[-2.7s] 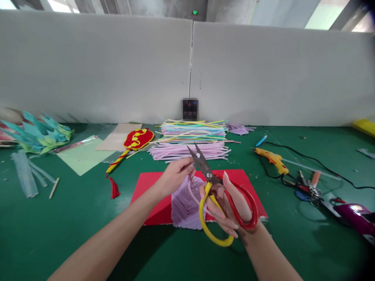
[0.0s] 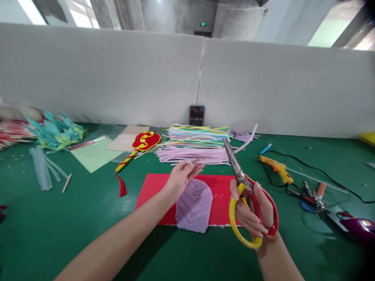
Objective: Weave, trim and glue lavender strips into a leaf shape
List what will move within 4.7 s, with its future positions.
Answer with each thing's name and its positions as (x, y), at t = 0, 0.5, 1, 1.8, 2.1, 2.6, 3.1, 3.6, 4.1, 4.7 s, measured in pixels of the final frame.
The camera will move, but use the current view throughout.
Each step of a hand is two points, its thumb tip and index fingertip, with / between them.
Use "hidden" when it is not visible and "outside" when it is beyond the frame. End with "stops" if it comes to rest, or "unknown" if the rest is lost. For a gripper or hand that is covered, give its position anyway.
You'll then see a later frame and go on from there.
scissors with red and yellow handles: (246, 191) (236, 165) (228, 166) (227, 174) stops
yellow hot glue gun: (278, 168) (278, 168) (278, 168) (278, 168) (277, 166) (259, 164) (236, 161) (219, 174) stops
lavender pipe cleaner strip: (226, 155) (196, 141) (196, 139) hidden hidden hidden hidden hidden hidden hidden
left hand: (196, 165)/(198, 161) (164, 138)/(165, 138) (167, 140)/(167, 141) (193, 186)/(195, 188) (192, 187)/(194, 188) (189, 184)/(192, 185) (189, 186)/(191, 186) (191, 189)/(190, 185) stops
right hand: (247, 181)/(234, 195) (229, 174)/(231, 167) (228, 177)/(230, 168) (236, 176)/(233, 174) (282, 164)/(286, 169) unknown

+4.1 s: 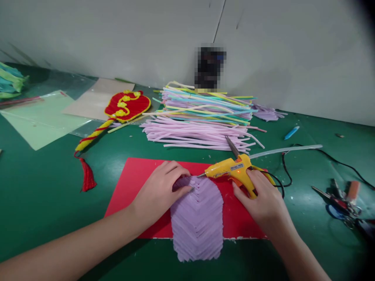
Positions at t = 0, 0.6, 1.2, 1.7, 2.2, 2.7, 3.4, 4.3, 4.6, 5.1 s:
yellow hot glue gun: (234, 169) (234, 169) (234, 169) (236, 168) (237, 168) (262, 162) (266, 166) stops
right hand: (237, 183)/(240, 170) (239, 183)/(240, 170) (239, 184)/(241, 171) (241, 184)/(241, 171) (243, 185)/(244, 172) (256, 173)/(265, 168) (204, 186)/(198, 185) (201, 184)/(196, 185) (209, 173)/(205, 177) (204, 175)/(201, 181)

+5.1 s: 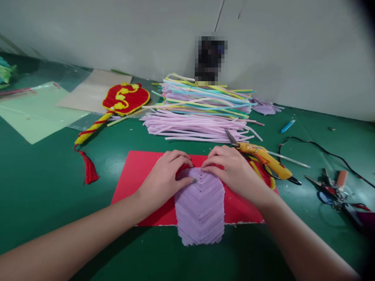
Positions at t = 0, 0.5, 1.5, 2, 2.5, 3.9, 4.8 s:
left hand: (193, 178)/(194, 169) (193, 174)/(195, 165) (202, 196)/(198, 172) (203, 195)/(197, 169) (203, 197)/(198, 171) (198, 192)/(201, 181) (194, 167)/(198, 162)
right hand: (205, 166)/(203, 171) (212, 162)/(207, 163) (214, 184)/(203, 173) (212, 182)/(202, 173) (215, 181)/(203, 171) (210, 184)/(203, 175) (211, 181)/(202, 174)

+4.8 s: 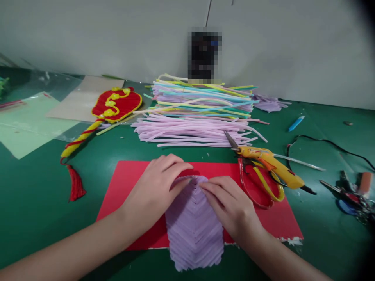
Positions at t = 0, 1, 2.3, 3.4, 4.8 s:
lavender woven leaf: (195, 224) (193, 222) (193, 223) (193, 225) (195, 232)
left hand: (188, 179)/(193, 173) (191, 177)/(196, 177) (189, 183)/(187, 177) (190, 184)/(193, 178) (176, 165)/(181, 158)
right hand: (208, 194)/(198, 187) (207, 194)/(196, 187) (201, 202)/(194, 184) (202, 199)/(198, 182) (224, 184)/(218, 173)

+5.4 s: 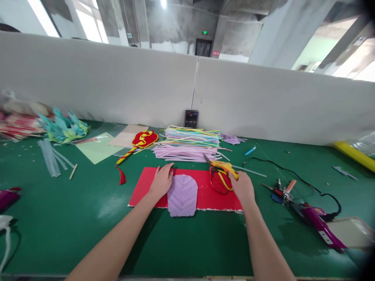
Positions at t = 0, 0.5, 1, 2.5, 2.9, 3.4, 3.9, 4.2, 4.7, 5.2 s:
yellow hot glue gun: (226, 168) (247, 163) (240, 164) (228, 167) stops
lavender pipe cleaner strip: hidden hidden hidden (219, 163) (211, 166) (201, 164) (202, 164) (208, 163) (215, 167) (214, 166)
left hand: (172, 172)/(175, 165) (166, 172)/(173, 165) (163, 167)/(165, 162) (184, 180)/(184, 180) (182, 180)/(183, 179) (187, 189)/(188, 190) (186, 186)/(188, 186) (186, 184)/(188, 187) (182, 181)/(179, 175) (183, 181)/(181, 177)
right hand: (231, 172)/(233, 174) (251, 171)/(255, 173) (244, 171)/(247, 173) (189, 175)/(188, 176) (191, 174)/(192, 178) (189, 179)/(191, 183) (192, 176)/(192, 181) (192, 176)/(193, 180) (194, 173)/(193, 176) (193, 176)/(192, 178)

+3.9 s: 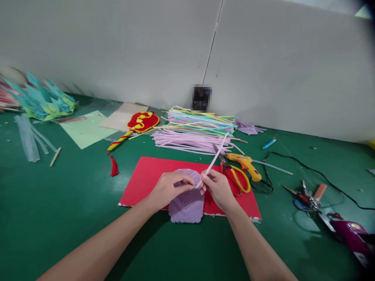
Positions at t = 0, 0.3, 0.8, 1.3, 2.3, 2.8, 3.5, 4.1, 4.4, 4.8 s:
lavender pipe cleaner strip: (214, 159) (223, 159) (232, 164) (231, 163) (228, 163) (233, 161) (224, 161) (233, 165) (229, 164) (219, 162)
left hand: (192, 186)/(194, 187) (192, 184)/(195, 188) (186, 177)/(183, 170) (188, 178)/(186, 173) (191, 179)/(192, 176) (190, 179)/(192, 173) (192, 181)/(192, 181) (192, 181)/(193, 180) (191, 181)/(191, 181) (197, 193)/(197, 196)
right hand: (200, 175)/(200, 180) (201, 174)/(201, 179) (203, 170)/(200, 172) (202, 174)/(200, 176) (201, 172)/(199, 173) (201, 173)/(200, 173) (201, 174)/(199, 176) (202, 174)/(200, 176) (201, 175)/(199, 177) (200, 181)/(198, 183)

